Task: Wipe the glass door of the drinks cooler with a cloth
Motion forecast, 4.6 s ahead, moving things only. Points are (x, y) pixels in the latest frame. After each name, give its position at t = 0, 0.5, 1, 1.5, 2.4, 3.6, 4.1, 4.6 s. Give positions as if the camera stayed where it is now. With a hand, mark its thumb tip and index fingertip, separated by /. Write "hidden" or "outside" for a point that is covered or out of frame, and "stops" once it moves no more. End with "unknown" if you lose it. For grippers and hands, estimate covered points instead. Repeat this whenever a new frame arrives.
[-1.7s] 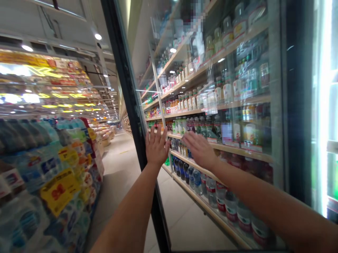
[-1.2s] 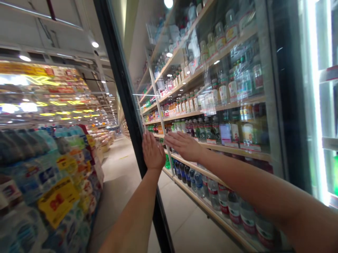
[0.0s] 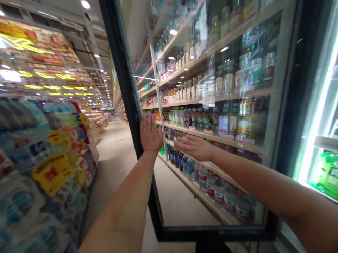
small white cloth: (178, 141) (201, 105) (189, 121) (192, 118) (189, 124) (208, 115) (189, 128) (179, 124)
left hand: (160, 127)/(153, 114) (163, 128)/(155, 115) (168, 136)/(165, 124) (167, 137)/(165, 124) (167, 137)/(165, 124) (166, 137)/(165, 124) (166, 123)/(165, 109) (166, 123)/(165, 110)
right hand: (187, 149)/(175, 147) (206, 117)/(198, 103) (196, 135)/(184, 127) (198, 132)/(187, 122) (197, 135)/(186, 126) (207, 126)/(206, 112) (194, 139)/(186, 130) (187, 132)/(176, 124)

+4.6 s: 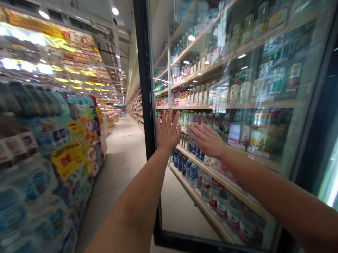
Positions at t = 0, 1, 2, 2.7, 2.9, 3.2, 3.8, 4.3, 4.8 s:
small white cloth: (192, 128) (196, 127) (198, 124) (211, 118) (202, 122) (217, 116) (218, 116) (211, 121) (208, 124)
right hand: (199, 137)/(189, 128) (205, 137)/(193, 131) (204, 136)/(196, 125) (212, 129)/(210, 114) (206, 136)/(199, 124) (215, 129)/(215, 113) (216, 128)/(218, 113) (211, 132)/(209, 119) (209, 136)/(206, 123)

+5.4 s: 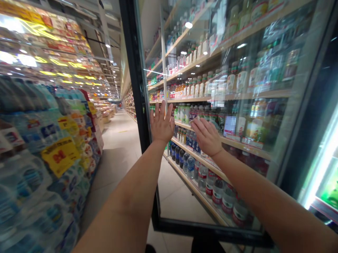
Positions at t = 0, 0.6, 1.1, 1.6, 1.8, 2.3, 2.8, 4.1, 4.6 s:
small white cloth: (195, 122) (230, 68) (243, 66) (263, 73) (247, 74) (255, 76) (231, 81) (224, 87) (224, 87)
left hand: (172, 118)/(172, 104) (172, 119)/(171, 105) (172, 119)/(172, 105) (172, 119)/(172, 105) (172, 119)/(172, 105) (172, 119)/(172, 105) (172, 119)/(172, 105) (173, 112)/(170, 101) (179, 94)/(174, 80)
right hand: (197, 134)/(190, 124) (230, 77)/(231, 63) (240, 78)/(246, 61) (254, 84)/(266, 68) (242, 87)/(249, 70) (249, 86)/(258, 68) (234, 92)/(232, 77) (226, 99)/(221, 83) (226, 100)/(221, 83)

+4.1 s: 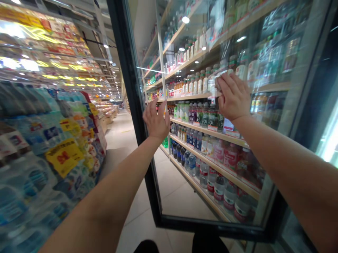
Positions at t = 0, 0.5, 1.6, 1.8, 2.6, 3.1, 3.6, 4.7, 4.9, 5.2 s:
small white cloth: (218, 82) (218, 83) (218, 85) (209, 93) (232, 80) (221, 77) (205, 79) (185, 95) (203, 78) (189, 91)
left hand: (167, 110)/(164, 99) (172, 91)/(167, 77) (169, 94)/(168, 77) (171, 93)/(168, 77) (170, 94)/(169, 76) (171, 93)/(168, 77) (170, 93)/(168, 78) (171, 93)/(168, 77) (170, 94)/(168, 78) (169, 95)/(167, 77)
right hand: (221, 95)/(215, 78) (221, 96)/(215, 78) (220, 98)/(216, 81) (214, 103)/(208, 90) (230, 94)/(229, 75) (217, 92)/(215, 76) (207, 92)/(200, 79) (191, 105)/(180, 96) (202, 91)/(195, 76) (194, 104)/(184, 93)

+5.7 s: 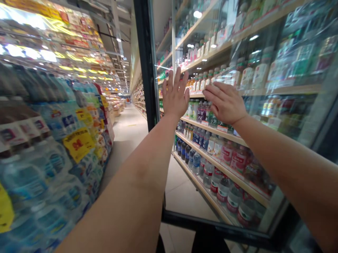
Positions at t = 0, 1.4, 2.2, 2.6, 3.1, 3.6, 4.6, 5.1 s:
small white cloth: (206, 91) (219, 84) (231, 81) (221, 93) (231, 79) (215, 93) (208, 96) (233, 81)
right hand: (212, 104)/(203, 91) (221, 95)/(217, 79) (235, 94)/(229, 80) (228, 106)/(222, 89) (231, 95)/(226, 77) (223, 103)/(214, 89) (213, 110)/(204, 97) (232, 96)/(228, 77)

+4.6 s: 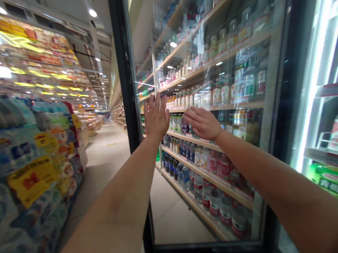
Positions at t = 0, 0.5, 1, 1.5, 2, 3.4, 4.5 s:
small white cloth: (186, 115) (205, 103) (194, 110) (201, 107) (192, 113) (177, 95) (193, 143)
left hand: (168, 110)/(166, 96) (169, 110)/(166, 96) (169, 110)/(166, 97) (168, 111)/(166, 97) (166, 130)/(166, 117) (161, 161)/(165, 152) (193, 153)/(200, 143)
right hand: (193, 126)/(183, 116) (205, 114)/(200, 99) (195, 123)/(187, 111) (202, 118)/(197, 103) (195, 125)/(187, 113) (180, 109)/(169, 98) (205, 141)/(205, 127)

